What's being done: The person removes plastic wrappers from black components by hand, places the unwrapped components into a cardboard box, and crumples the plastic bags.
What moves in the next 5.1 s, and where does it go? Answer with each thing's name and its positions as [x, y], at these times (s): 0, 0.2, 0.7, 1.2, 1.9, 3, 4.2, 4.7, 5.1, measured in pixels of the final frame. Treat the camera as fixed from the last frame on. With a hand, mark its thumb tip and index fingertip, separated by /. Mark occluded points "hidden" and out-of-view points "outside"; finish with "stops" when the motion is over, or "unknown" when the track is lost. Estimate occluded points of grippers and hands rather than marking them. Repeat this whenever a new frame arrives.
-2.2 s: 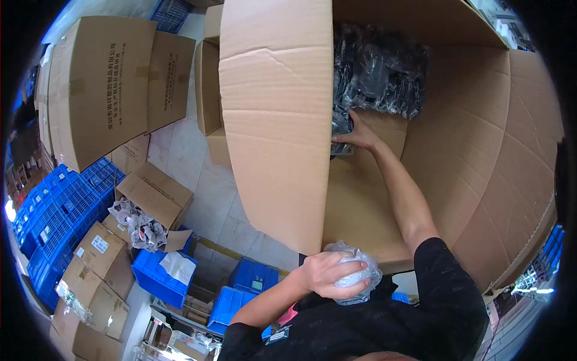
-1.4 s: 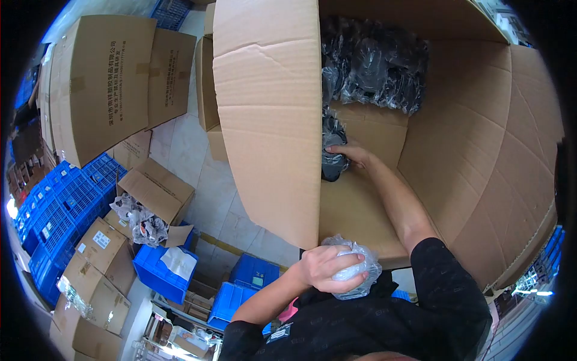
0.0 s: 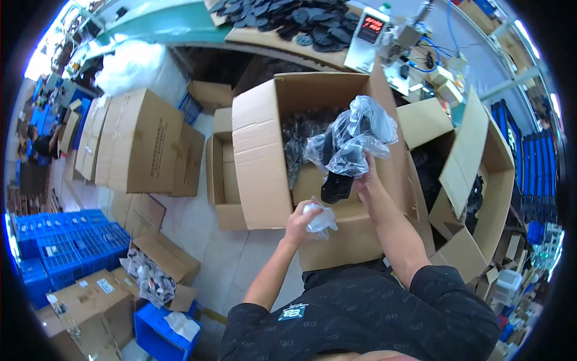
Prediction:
crumpled wad of clear plastic bags: [318, 219] [331, 212] [491, 216] [495, 213] [498, 214] [496, 216] [484, 209] [498, 237] [493, 237]
bunch of plastic-wrapped black components: [352, 144] [384, 130] [513, 189] [494, 208] [504, 212] [510, 211] [511, 204] [510, 221] [506, 232]
left hand: [321, 226]/[320, 209] [341, 217]/[333, 197] [492, 215]/[494, 198] [494, 213]/[500, 203] [498, 212]/[504, 199] [496, 214]/[497, 207] [485, 207]/[485, 202] [500, 238]/[499, 230] [494, 233]/[498, 224]
right hand: [362, 147]/[346, 140] [396, 134]/[377, 126] [513, 196]/[513, 185] [490, 215]/[495, 207] [495, 212]/[503, 202] [513, 217]/[512, 209] [510, 216]/[508, 212] [511, 221]/[511, 214] [512, 233]/[508, 216]

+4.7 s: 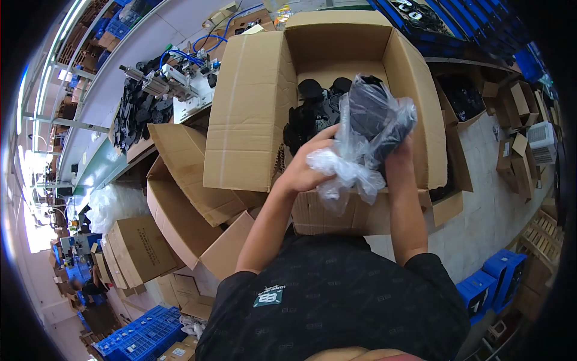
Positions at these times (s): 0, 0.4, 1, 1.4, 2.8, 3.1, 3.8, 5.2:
crumpled wad of clear plastic bags: [341, 174] [348, 173] [347, 161] [338, 158] [350, 171] [353, 176] [345, 166] [218, 294]
bunch of plastic-wrapped black components: [377, 117] [388, 139] [390, 141] [384, 139] [381, 139] [390, 145] hidden hidden
left hand: [340, 176]/[343, 158] [340, 168]/[348, 146] [338, 151]/[345, 130] [331, 149]/[335, 139] [345, 166]/[346, 139] [348, 171]/[356, 134] [342, 165]/[342, 149] [221, 294]/[216, 289]
right hand: [398, 109]/[390, 99] [406, 129]/[375, 112] [385, 140]/[376, 120] [397, 129]/[389, 126] [400, 138]/[393, 129] [410, 139]/[401, 126] [406, 141]/[397, 128] [230, 295]/[224, 282]

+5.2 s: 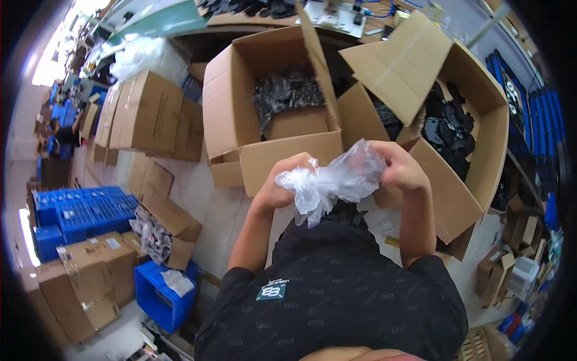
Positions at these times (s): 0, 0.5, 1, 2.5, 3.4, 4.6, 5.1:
crumpled wad of clear plastic bags: [323, 184] [258, 209] [309, 196] [180, 257] [142, 237] [138, 239] [143, 230]
left hand: [314, 188]/[313, 178] [241, 219]/[241, 175] [295, 195]/[292, 157] [168, 273]/[164, 271] [129, 249]/[129, 247] [134, 247]/[138, 249] [171, 235]/[174, 235]
right hand: [367, 187]/[357, 171] [294, 155]/[302, 150] [293, 183]/[289, 175] [177, 283]/[172, 287] [127, 246]/[123, 246] [120, 238]/[119, 236] [64, 267]/[61, 266]

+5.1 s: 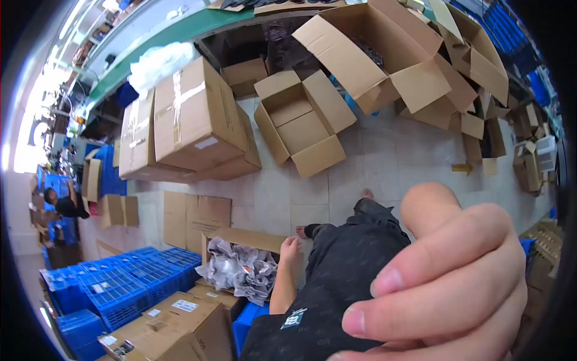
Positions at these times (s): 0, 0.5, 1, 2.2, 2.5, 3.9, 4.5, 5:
bunch of plastic-wrapped black components: hidden [363, 58] [363, 58] [361, 60] [361, 59] [361, 43] outside [485, 35]
left hand: [296, 238]/[298, 237] [353, 144]/[352, 145] [388, 44]/[387, 45] [354, 73]/[353, 77] [351, 68]/[353, 75] [362, 47]/[356, 50] [404, 4]/outside [483, 42]/[477, 39]
right hand: [344, 358]/[360, 354] [521, 109]/[516, 87] [393, 53]/[391, 52] [370, 57]/[374, 58] [371, 60]/[372, 58] [376, 40]/[369, 47] outside [502, 48]/[490, 39]

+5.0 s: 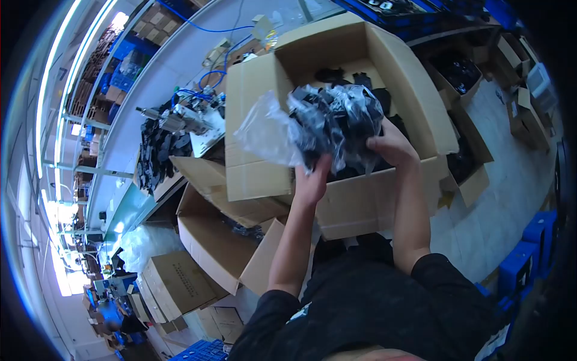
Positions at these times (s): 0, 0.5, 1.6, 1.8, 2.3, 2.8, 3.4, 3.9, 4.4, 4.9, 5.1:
bunch of plastic-wrapped black components: [325, 126] [344, 110] [326, 117] [326, 117] [326, 117] [335, 99] [330, 94] [324, 76] hidden hidden hidden
crumpled wad of clear plastic bags: hidden hidden [295, 159] [292, 176] [365, 114] [423, 151] [400, 153] [399, 154] [410, 138] [347, 202] [293, 251]
left hand: [326, 155]/[320, 141] [336, 119]/[326, 112] [294, 162]/[291, 161] [292, 179]/[284, 177] [310, 123]/[309, 123] [344, 95]/[333, 93] [319, 86]/[315, 83] [323, 53]/[318, 48] [332, 53]/[333, 48] [352, 208]/[343, 190] [300, 255]/[263, 237]
right hand: [372, 148]/[351, 110] [370, 121]/[375, 108] [375, 163]/[368, 166] [369, 158]/[365, 160] [382, 100]/[376, 96] [434, 137]/[435, 142] [415, 140]/[412, 128] [413, 138]/[411, 128] [418, 118]/[416, 107] [337, 192]/[331, 187] [291, 247]/[286, 240]

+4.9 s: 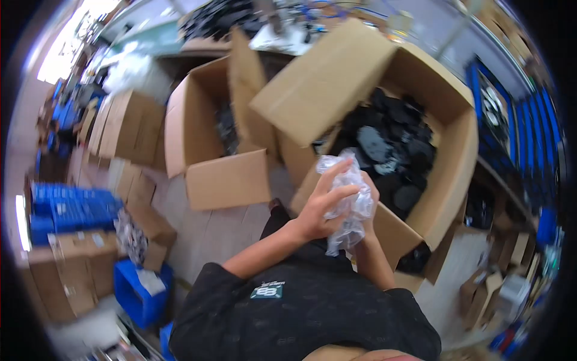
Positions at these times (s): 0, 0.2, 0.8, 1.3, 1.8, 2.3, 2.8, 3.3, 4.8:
crumpled wad of clear plastic bags: [347, 200] [270, 193] [185, 211] [220, 103] [250, 113] [249, 112] [243, 100] [198, 85] [367, 169]
bunch of plastic-wrapped black components: hidden [251, 101] [251, 101] [251, 101] [253, 95] [253, 96] [248, 90] [214, 65] [413, 152]
left hand: [347, 209]/[358, 191] [272, 201]/[259, 158] [178, 198]/[185, 192] [219, 101]/[221, 95] [245, 110]/[243, 103] [245, 110]/[243, 102] [242, 100]/[238, 90] [198, 83]/[194, 70] [364, 164]/[371, 154]
right hand: [346, 185]/[345, 178] [271, 188]/[273, 179] [168, 197]/[155, 187] [262, 96]/[274, 97] [255, 94]/[267, 92] [258, 92]/[268, 92] [259, 93]/[265, 92] [231, 76]/[243, 66] [429, 169]/[448, 159]

